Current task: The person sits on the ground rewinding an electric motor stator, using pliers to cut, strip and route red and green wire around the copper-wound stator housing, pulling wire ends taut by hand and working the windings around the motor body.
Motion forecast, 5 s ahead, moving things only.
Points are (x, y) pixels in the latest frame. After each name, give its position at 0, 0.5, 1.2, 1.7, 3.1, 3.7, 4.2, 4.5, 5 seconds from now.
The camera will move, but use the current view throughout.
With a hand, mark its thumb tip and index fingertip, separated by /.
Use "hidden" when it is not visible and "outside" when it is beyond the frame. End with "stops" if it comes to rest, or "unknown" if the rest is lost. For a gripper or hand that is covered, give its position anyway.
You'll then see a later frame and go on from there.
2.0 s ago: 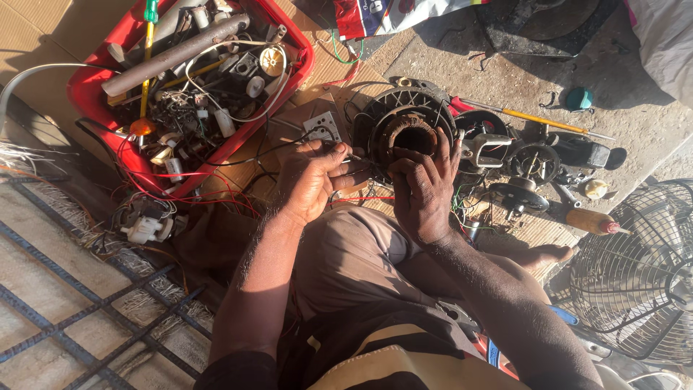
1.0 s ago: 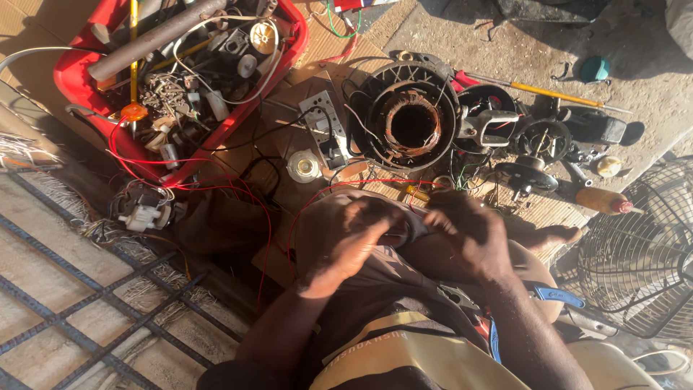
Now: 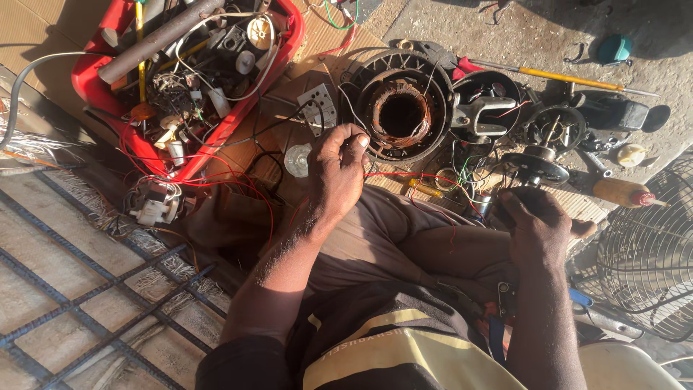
short thin dark wire piece: (366, 139) (375, 131) (363, 177) (384, 178) (388, 188) (386, 191) (388, 188) stops
left hand: (363, 137)/(364, 138) (376, 140)/(372, 124) (360, 180)/(366, 172) (375, 191)/(381, 182) (378, 194)/(361, 156) (381, 197)/(362, 157) (381, 195)/(363, 160) stops
right hand: (510, 195)/(513, 190) (507, 192)/(511, 187) (467, 203)/(474, 192) (392, 180)/(390, 192) (399, 192)/(394, 190) (395, 199)/(396, 191) (398, 195)/(396, 191) (403, 194)/(400, 189) (403, 191)/(400, 186)

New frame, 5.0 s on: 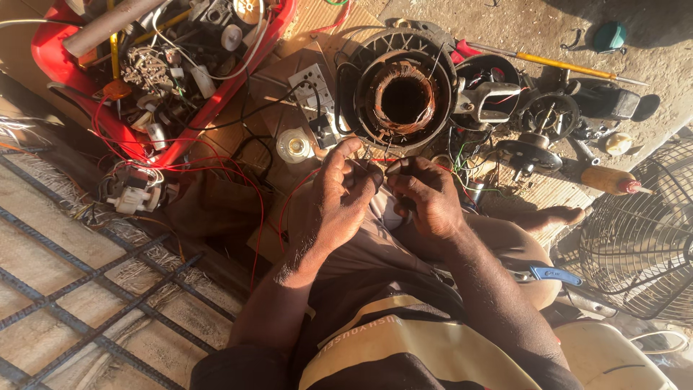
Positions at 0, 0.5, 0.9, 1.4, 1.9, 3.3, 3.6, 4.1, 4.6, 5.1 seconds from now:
blue-handled pliers: (531, 275) (531, 275) (531, 275) (531, 275) (531, 275) (518, 298) (515, 296) (512, 292) (544, 300) (396, 207)
short thin dark wire piece: (384, 170) (384, 173) (382, 172) (381, 176) (370, 176) hidden hidden hidden hidden (367, 177)
left hand: (377, 177)/(360, 141) (378, 181)/(362, 145) (377, 182)/(359, 143) (376, 186)/(357, 147) (372, 182)/(348, 140) (334, 144)/(335, 134) (338, 147)/(339, 141) (344, 150)/(349, 150) (326, 153)/(335, 152) (362, 175)/(360, 169)
right hand: (397, 178)/(394, 173) (396, 172)/(388, 186) (394, 179)/(390, 184) (389, 181)/(386, 180) (531, 276)/(549, 256) (465, 276)/(487, 249) (457, 263)/(469, 245) (460, 258)/(481, 249) (477, 261)/(489, 249) (399, 222)/(400, 192)

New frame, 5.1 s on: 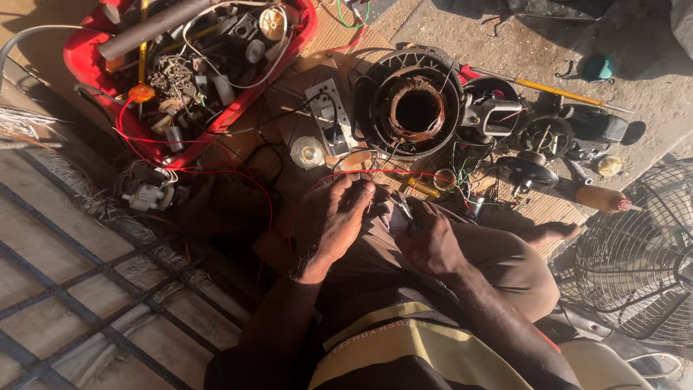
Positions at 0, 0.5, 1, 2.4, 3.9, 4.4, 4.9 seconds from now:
blue-handled pliers: (405, 210) (398, 206) (401, 203) (480, 217) stops
short thin dark wire piece: (374, 186) (377, 187) (383, 185) (390, 125) (378, 115) hidden hidden
left hand: (370, 183)/(367, 178) (373, 187)/(366, 184) (371, 193)/(381, 183) (388, 127)/(386, 110) (374, 120)/(380, 114) (399, 142)/(387, 114) (396, 110)/(394, 100)
right hand: (403, 231)/(404, 203) (394, 229)/(397, 190) (399, 227)/(401, 199) (464, 245)/(455, 221) (462, 240)/(454, 214) (463, 237)/(455, 211) (463, 239)/(451, 219)

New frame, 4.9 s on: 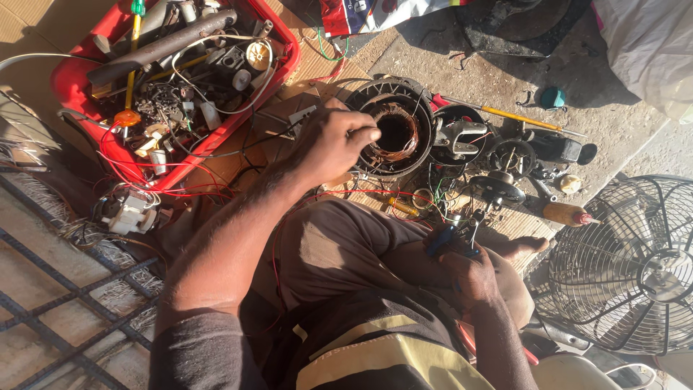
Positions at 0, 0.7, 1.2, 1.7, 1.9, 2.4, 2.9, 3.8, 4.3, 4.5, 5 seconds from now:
left hand: (376, 137)/(374, 128) (363, 152)/(372, 150) (367, 153)/(383, 136) (349, 139)/(346, 132) (361, 146)/(354, 137) (353, 143)/(353, 130) (326, 168)/(330, 162) (377, 156)/(364, 138) (350, 141)/(349, 144) (346, 140)/(350, 141) (346, 135)/(352, 139)
right hand: (443, 256)/(431, 237) (440, 257)/(434, 237) (437, 256)/(431, 239) (439, 253)/(436, 236) (441, 248)/(441, 235) (445, 252)/(440, 238) (443, 250)/(442, 239) (444, 248)/(443, 235) (445, 250)/(443, 239) (443, 249)/(444, 239) (444, 250)/(448, 242)

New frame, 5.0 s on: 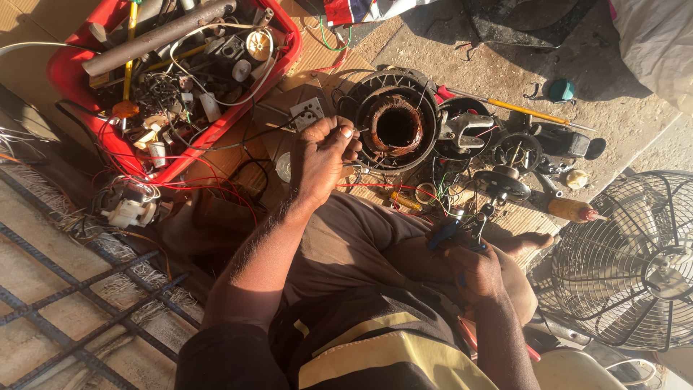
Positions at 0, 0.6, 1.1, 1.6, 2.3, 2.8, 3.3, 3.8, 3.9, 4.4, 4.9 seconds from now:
blue-handled pliers: (462, 229) (462, 229) (462, 229) (462, 230) (487, 238) (519, 250) (377, 189) (373, 182) stops
left hand: (349, 128)/(355, 132) (342, 120)/(347, 133) (365, 141)/(363, 136) (357, 131)/(356, 138) (355, 134)/(354, 137) (350, 141)/(353, 141) (355, 145)/(355, 139) stops
right hand: (447, 246)/(451, 238) (449, 249)/(447, 233) (447, 247)/(445, 232) (447, 247)/(445, 231) (486, 249)/(481, 228) (514, 250)/(499, 235) (362, 215)/(369, 203) (360, 208)/(374, 197) stops

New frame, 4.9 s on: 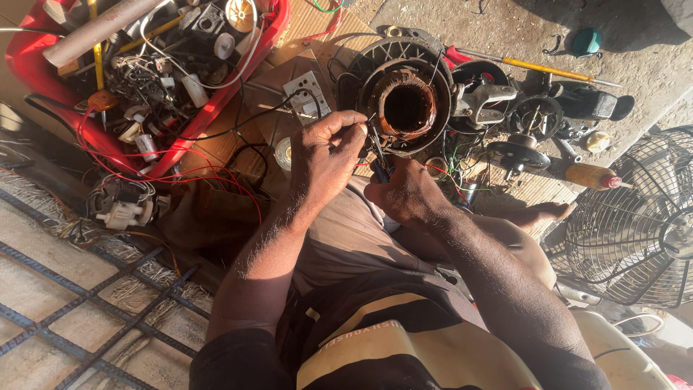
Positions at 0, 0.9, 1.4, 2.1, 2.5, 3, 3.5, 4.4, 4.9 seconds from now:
black motor housing with copper-wound stator: (405, 101) (405, 101) (405, 101) (405, 101) (405, 101) (405, 101) (408, 91) (404, 112) (402, 115)
blue-handled pliers: (380, 163) (381, 163) (381, 163) (386, 182) (447, 190) (406, 190) (409, 185) (416, 176) (416, 176)
left hand: (362, 125)/(365, 119) (364, 127)/(368, 120) (363, 127)/(367, 119) (361, 119)/(365, 122) (374, 111)/(376, 113) (374, 92)/(370, 81) (378, 56)/(361, 63) (372, 171)/(368, 167) (409, 158)/(414, 143)
right hand: (372, 191)/(387, 177) (377, 192)/(389, 169) (377, 191)/(387, 173) (391, 218)/(388, 196) (435, 211)/(439, 182) (393, 199)/(397, 176) (411, 184)/(410, 170) (434, 176)/(432, 177) (436, 167)/(431, 169)

